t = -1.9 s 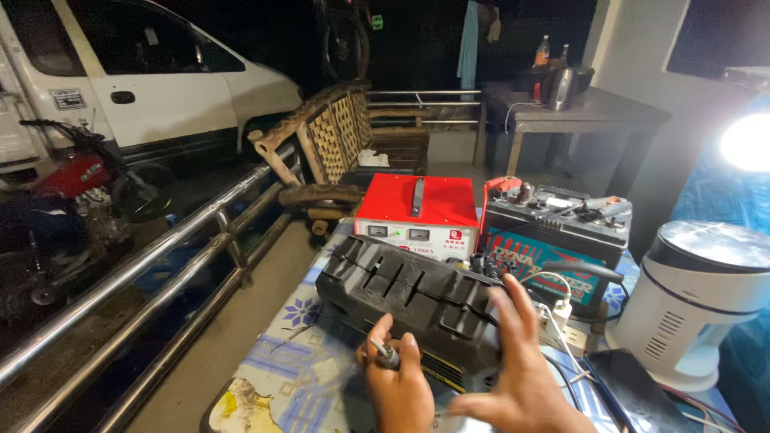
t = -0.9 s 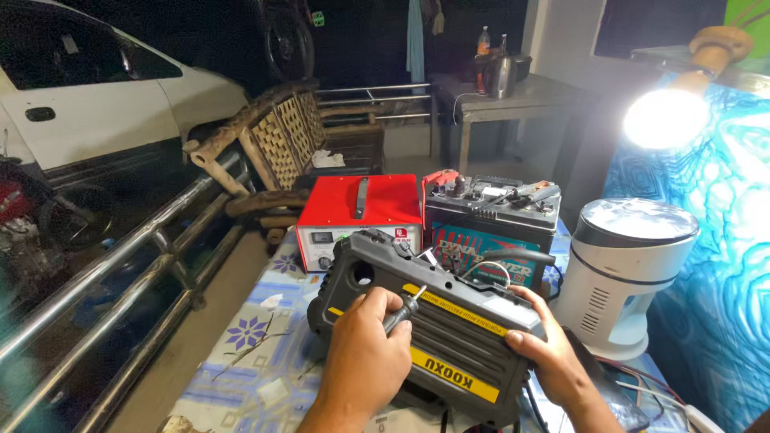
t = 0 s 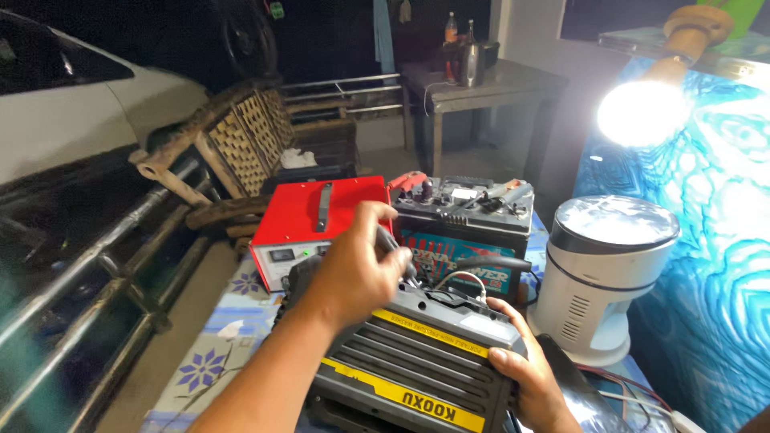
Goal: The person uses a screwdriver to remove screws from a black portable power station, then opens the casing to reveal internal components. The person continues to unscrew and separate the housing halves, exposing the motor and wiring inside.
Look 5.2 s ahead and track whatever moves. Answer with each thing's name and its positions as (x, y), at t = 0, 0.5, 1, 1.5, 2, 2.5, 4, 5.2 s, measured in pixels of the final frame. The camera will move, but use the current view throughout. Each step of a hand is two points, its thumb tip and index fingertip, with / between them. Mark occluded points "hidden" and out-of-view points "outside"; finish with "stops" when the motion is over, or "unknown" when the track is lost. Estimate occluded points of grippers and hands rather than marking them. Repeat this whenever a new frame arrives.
black and yellow Kooxu pressure washer: (409, 358) (407, 356) (400, 361) (399, 352) (401, 352) (398, 357) (396, 345) (396, 340)
gray-handled screwdriver: (397, 255) (398, 262) (395, 266) (395, 263) (402, 305) (417, 328) hidden hidden
left hand: (405, 251)/(393, 220) (400, 252)/(390, 235) (404, 257)/(391, 248) (404, 248)/(388, 248) (420, 309)/(393, 288) (428, 341)/(411, 318) (443, 346)/(422, 338) (441, 341)/(420, 330)
right hand: (501, 352)/(487, 305) (498, 346)/(490, 295) (430, 343)/(434, 263) (415, 347)/(429, 280) (421, 343)/(434, 284) (427, 359)/(430, 289) (434, 357)/(434, 291) (435, 352)/(436, 288)

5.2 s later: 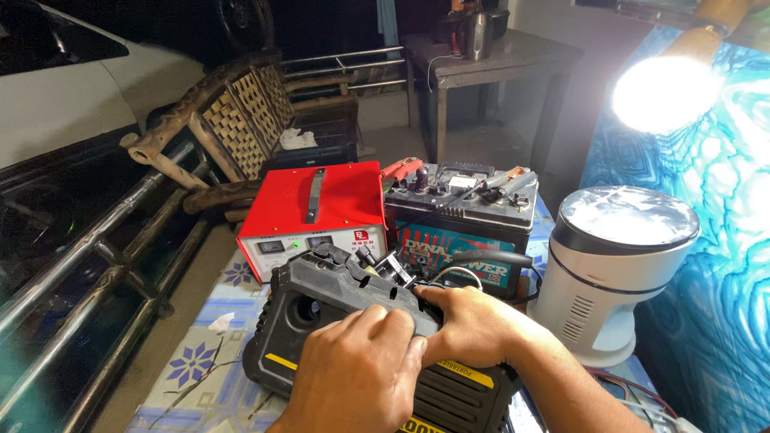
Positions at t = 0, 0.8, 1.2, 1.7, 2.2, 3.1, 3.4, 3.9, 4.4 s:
black and yellow Kooxu pressure washer: (379, 343) (379, 345) (381, 346) (381, 346) (383, 348) (369, 353) (376, 367) (365, 388) (356, 377)
gray-handled screwdriver: hidden hidden hidden (409, 335) (397, 353) (391, 382) (382, 387) (367, 394) hidden
left hand: (421, 350)/(398, 339) (414, 363)/(403, 342) (414, 367)/(405, 340) (418, 362)/(396, 358) (407, 362)/(391, 343) (407, 392)/(376, 388) (390, 418)/(370, 400) (368, 416)/(345, 423) outside/(328, 425)
right hand: (418, 359)/(423, 287) (415, 365)/(422, 289) (415, 368)/(427, 290) (414, 362)/(425, 290) (411, 367)/(425, 300) (406, 394)/(427, 306) outside/(420, 314) outside/(415, 335) outside/(410, 336)

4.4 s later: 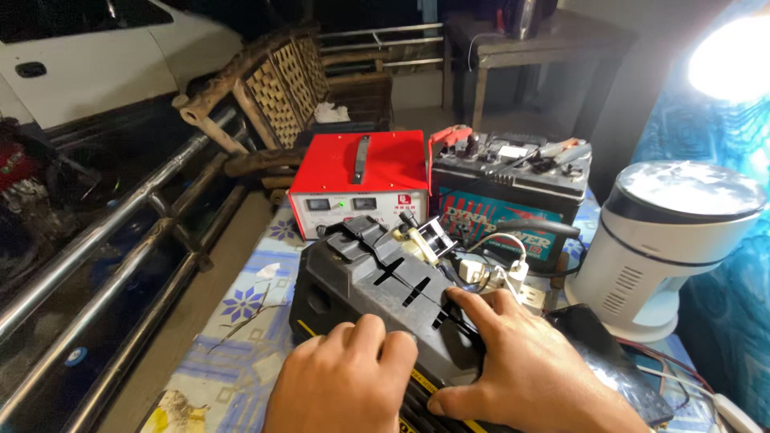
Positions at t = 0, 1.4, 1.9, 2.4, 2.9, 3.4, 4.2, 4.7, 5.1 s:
black and yellow Kooxu pressure washer: (403, 327) (425, 312) (414, 309) (419, 317) (416, 320) (429, 325) (441, 316) (435, 312) (425, 314)
gray-handled screwdriver: hidden hidden (417, 322) (433, 305) (428, 312) (423, 320) (433, 278) (432, 298) (432, 312)
left hand: (394, 379)/(383, 362) (438, 344)/(426, 333) (421, 340)/(394, 318) (428, 318)/(413, 308) (444, 340)/(433, 331) (422, 352)/(404, 328) (443, 285)/(432, 263) (450, 325)/(447, 301) (440, 328)/(414, 320)
right hand: (448, 410)/(456, 295) (468, 379)/(471, 256) (444, 369)/(460, 266) (451, 361)/(457, 252) (453, 361)/(454, 256) (461, 357)/(466, 266) (497, 336)/(455, 259) (479, 344)/(462, 258) (459, 362)/(459, 263)

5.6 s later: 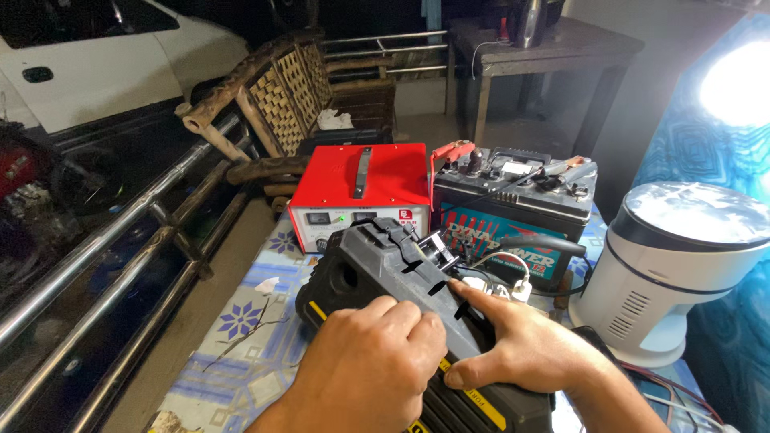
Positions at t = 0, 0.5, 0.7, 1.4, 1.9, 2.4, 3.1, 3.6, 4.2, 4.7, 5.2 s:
black and yellow Kooxu pressure washer: (421, 331) (422, 337) (424, 334) (421, 343) (423, 345) stops
left hand: (414, 361)/(418, 342) (435, 341)/(410, 341) (430, 352)/(416, 317) (408, 352)/(401, 337) (415, 357)/(404, 339) (412, 356)/(403, 327) (401, 359)/(401, 336) (413, 358)/(397, 319) (416, 352)/(409, 323) (442, 340)/(409, 310) (439, 344)/(408, 320)

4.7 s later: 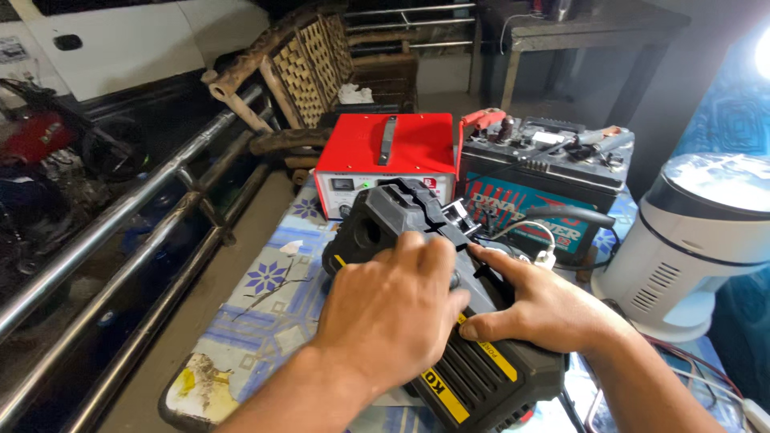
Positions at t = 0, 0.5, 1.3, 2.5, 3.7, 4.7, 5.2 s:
left hand: (466, 295)/(434, 267) (462, 301)/(432, 277) (446, 314)/(441, 300) (423, 318)/(428, 292) (438, 282)/(420, 279) (438, 311)/(429, 298) (446, 301)/(444, 270)

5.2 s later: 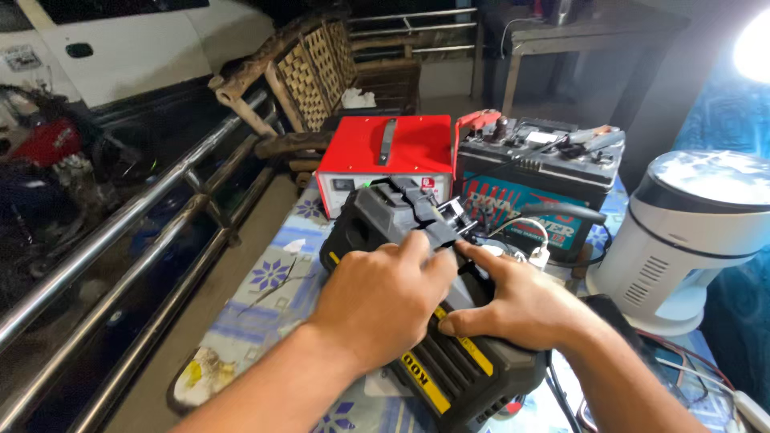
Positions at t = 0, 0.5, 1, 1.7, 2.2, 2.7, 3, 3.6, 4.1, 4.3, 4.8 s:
black and yellow Kooxu pressure washer: (433, 303) (434, 305) (433, 305) (449, 296) (443, 291) (444, 292) (454, 294) (441, 292) stops
gray-handled screwdriver: hidden hidden (398, 266) (370, 168) (343, 179) (337, 186) (343, 191) (439, 268) (442, 257) hidden hidden
left hand: (437, 294)/(435, 264) (427, 265)/(406, 282) (392, 288)/(368, 278) (383, 171)/(375, 191) (354, 180)/(363, 198) (349, 188)/(357, 204) (368, 206)/(358, 204) (419, 282)/(423, 268) (463, 248)/(433, 252) (453, 237)/(433, 263) (452, 268)/(442, 258)
right hand: (444, 327)/(466, 244) (442, 337)/(468, 247) (459, 274)/(468, 252) (486, 267)/(478, 253) (484, 262)/(474, 251) (488, 257)/(481, 251) (488, 259)/(481, 252) (480, 263)/(473, 251) stops

